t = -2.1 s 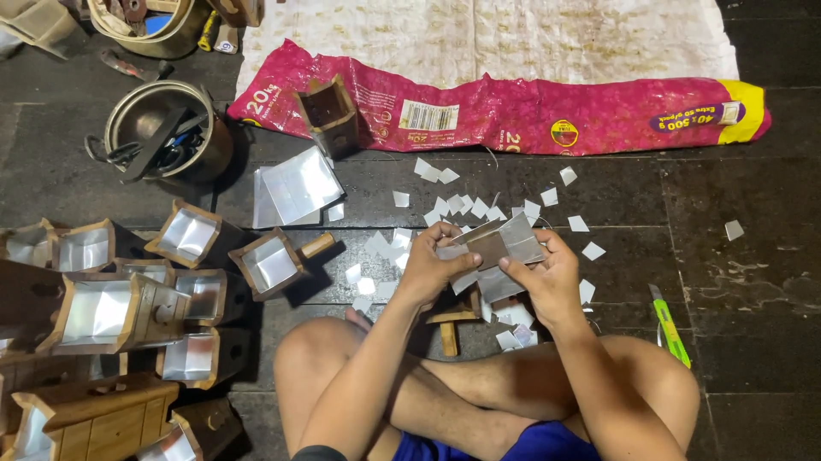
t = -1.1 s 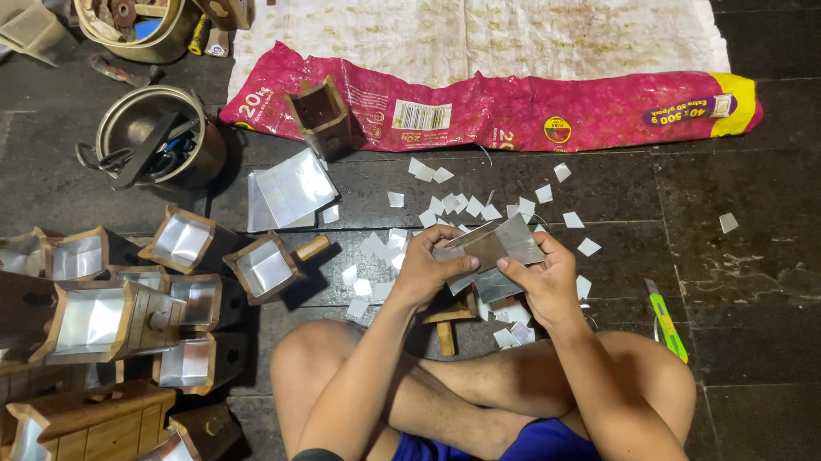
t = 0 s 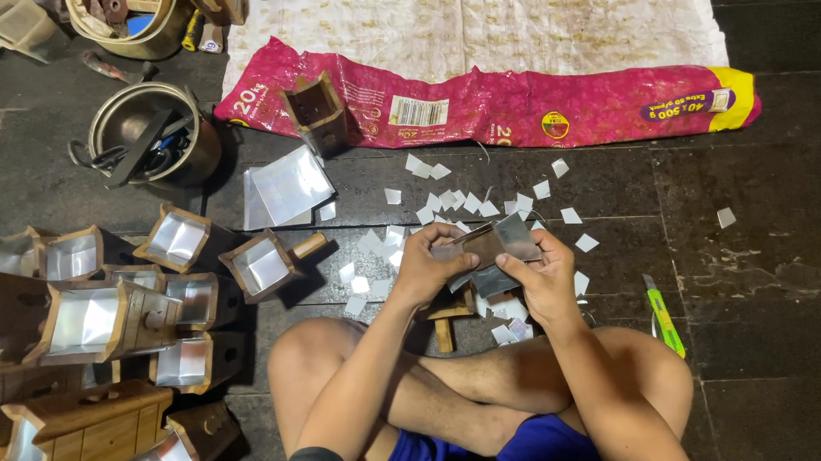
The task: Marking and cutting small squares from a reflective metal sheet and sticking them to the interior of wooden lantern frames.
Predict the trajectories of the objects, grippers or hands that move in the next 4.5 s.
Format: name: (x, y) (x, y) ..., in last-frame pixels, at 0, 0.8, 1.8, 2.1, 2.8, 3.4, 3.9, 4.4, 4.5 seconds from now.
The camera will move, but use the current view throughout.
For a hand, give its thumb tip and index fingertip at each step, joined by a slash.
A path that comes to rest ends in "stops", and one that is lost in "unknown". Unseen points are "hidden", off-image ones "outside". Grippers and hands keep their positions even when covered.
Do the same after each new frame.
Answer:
left hand: (479, 262)/(463, 235) (483, 257)/(474, 232) (472, 248)/(463, 228) (475, 248)/(462, 225) (474, 247)/(463, 226) (476, 249)/(464, 227) (477, 250)/(465, 229) (471, 243)/(463, 224) (473, 245)/(466, 223)
right hand: (491, 259)/(510, 249) (510, 244)/(518, 241) (476, 261)/(495, 239) (483, 257)/(500, 242) (480, 259)/(499, 242) (480, 259)/(500, 241) (475, 255)/(493, 246) (487, 244)/(492, 241) (485, 245)/(491, 242)

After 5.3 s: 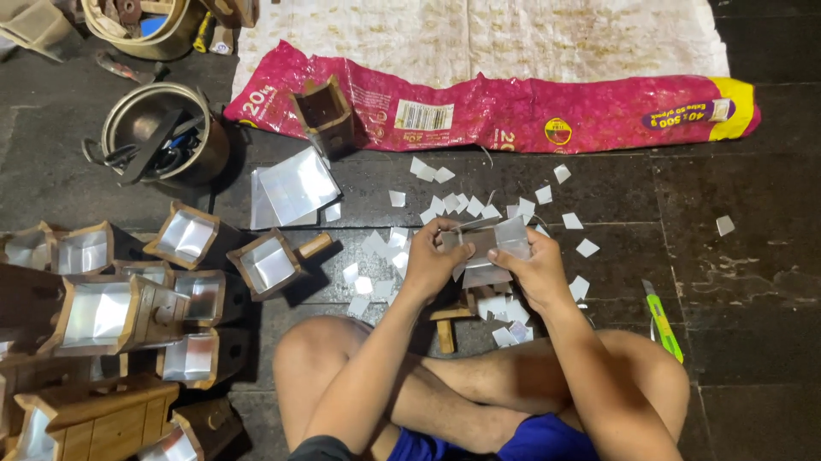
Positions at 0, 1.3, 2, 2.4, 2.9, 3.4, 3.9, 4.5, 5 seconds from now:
folded reflective metal sheet: (484, 248) (489, 249) (490, 249) (493, 249) (483, 246) (504, 257) (514, 253) (501, 301) (514, 291)
left hand: (477, 245)/(472, 222) (483, 250)/(472, 221) (485, 250)/(474, 221) (483, 252)/(473, 225) (477, 253)/(470, 228) (487, 280)/(494, 247) (485, 304)/(472, 270) (470, 328)/(474, 286) (488, 294)/(492, 263)
right hand: (484, 246)/(497, 244) (491, 252)/(505, 246) (492, 251)/(507, 247) (492, 253)/(504, 247) (495, 251)/(501, 265) (523, 272)/(511, 246) (540, 246)/(541, 222) (538, 285)/(531, 278) (547, 289)/(562, 279)

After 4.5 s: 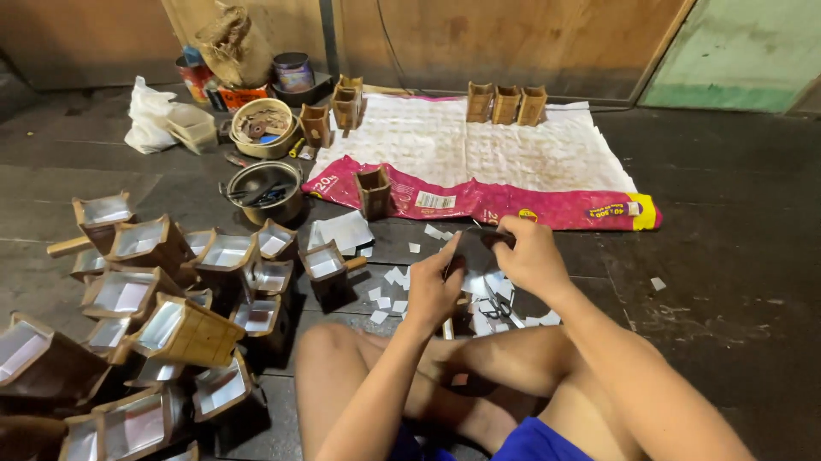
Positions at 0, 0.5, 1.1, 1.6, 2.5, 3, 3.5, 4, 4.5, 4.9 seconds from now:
folded reflective metal sheet: (477, 252) (486, 256) (472, 275) (471, 274) (508, 276) (505, 273) (511, 256) (491, 282) (483, 288) (480, 289)
left hand: (459, 265)/(461, 233) (471, 261)/(473, 246) (453, 276)/(463, 258) (451, 267)/(455, 260) (494, 276)/(481, 253) (483, 286)/(494, 259) (484, 264)/(451, 226) (477, 274)/(467, 259) (481, 285)/(478, 269) (472, 274)/(475, 267)
right hand: (499, 247)/(495, 244) (502, 240)/(513, 246) (485, 246)/(493, 267) (487, 248)/(500, 271) (520, 280)/(527, 268) (520, 289)/(526, 268) (544, 273)/(552, 258) (515, 286)/(527, 275) (500, 291)/(507, 278) (503, 310)/(499, 282)

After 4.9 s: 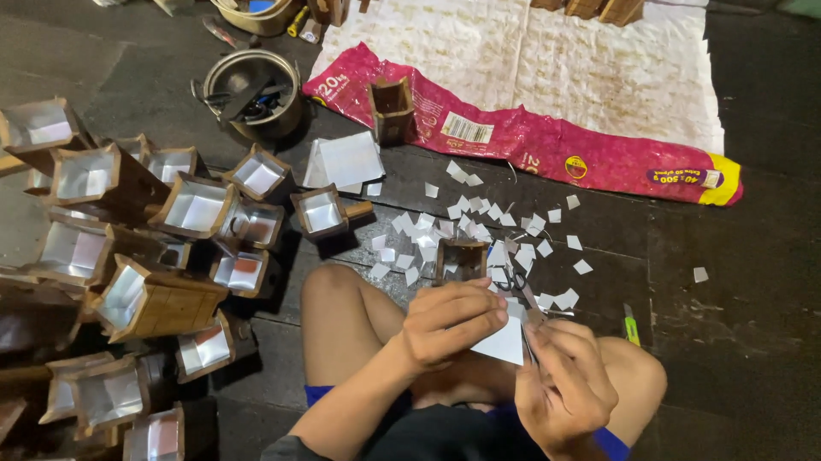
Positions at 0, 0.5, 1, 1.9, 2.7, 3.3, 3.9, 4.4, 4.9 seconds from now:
folded reflective metal sheet: (503, 341) (499, 321) (496, 324) (494, 323) (505, 276) (533, 286) (519, 285) stops
left hand: (498, 326)/(505, 317) (484, 312)/(501, 297) (484, 311)/(496, 298) (495, 329)/(488, 296) (477, 271)/(469, 256) (522, 297)/(533, 277) (513, 285)/(517, 273) stops
right hand: (523, 364)/(528, 333) (518, 330)/(524, 319) (508, 339)/(516, 326) (507, 338)/(507, 330) (526, 296)/(540, 263) (543, 276)/(540, 273) (525, 292)/(526, 271) stops

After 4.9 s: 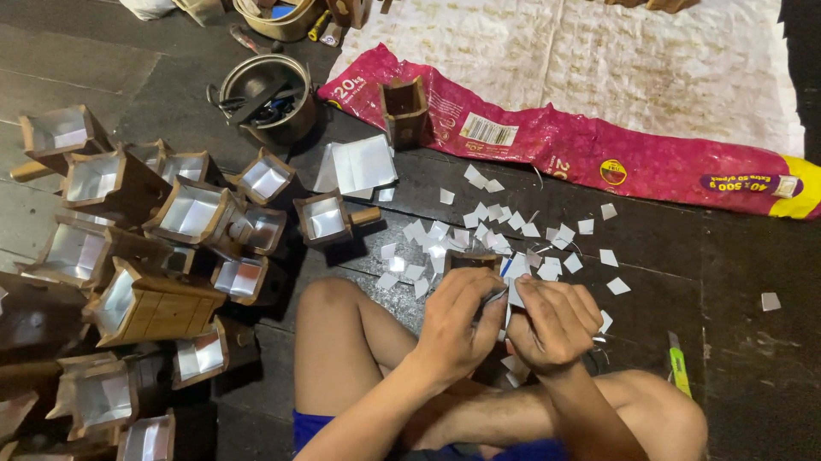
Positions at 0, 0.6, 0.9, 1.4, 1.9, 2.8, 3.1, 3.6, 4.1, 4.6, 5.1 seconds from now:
folded reflective metal sheet: (509, 296) (501, 297) (496, 297) (494, 297) (491, 296) (495, 302) (498, 322) (477, 329) (461, 327) (462, 322) (466, 318)
left hand: (500, 301)/(501, 283) (489, 299)/(489, 291) (483, 304)/(481, 290) (479, 303)/(479, 291) (452, 303)/(470, 291) (480, 317)/(483, 286) (481, 305)/(482, 304) (469, 320)/(472, 313) (450, 322)/(454, 308) (450, 316)/(454, 300) (450, 320)/(459, 295)
right hand: (524, 298)/(520, 281) (509, 299)/(507, 281) (503, 302)/(503, 280) (504, 302)/(500, 282) (506, 304)/(502, 279) (507, 309)/(510, 289) (506, 328)/(512, 313) (502, 343)/(497, 323) (483, 342)/(477, 328) (469, 338)/(468, 334) (470, 337)/(467, 336)

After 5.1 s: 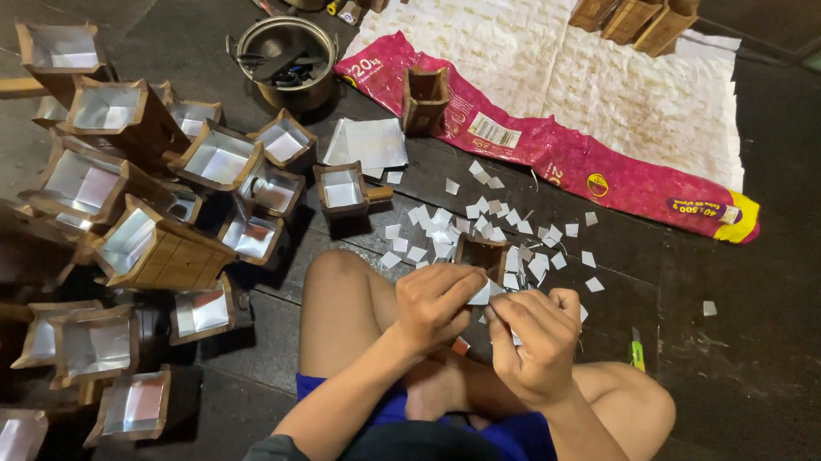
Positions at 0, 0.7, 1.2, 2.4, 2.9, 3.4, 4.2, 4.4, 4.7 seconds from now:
folded reflective metal sheet: (486, 296) (512, 295) (534, 310) (497, 293) (492, 297) (492, 294) (489, 294) (487, 298) (502, 313)
left hand: (466, 299)/(481, 274) (490, 297)/(473, 276) (521, 314)/(530, 291) (485, 298)/(488, 281) (480, 295)/(481, 287) (478, 291)/(481, 288) (456, 297)/(469, 288) (471, 320)/(480, 280) (477, 311)/(491, 294)
right hand: (490, 313)/(488, 311) (535, 312)/(543, 280) (541, 325)/(551, 293) (511, 308)/(512, 276) (502, 304)/(504, 276) (502, 294)/(493, 276) (498, 305)/(502, 278) (504, 315)/(508, 284) (497, 326)/(514, 310)

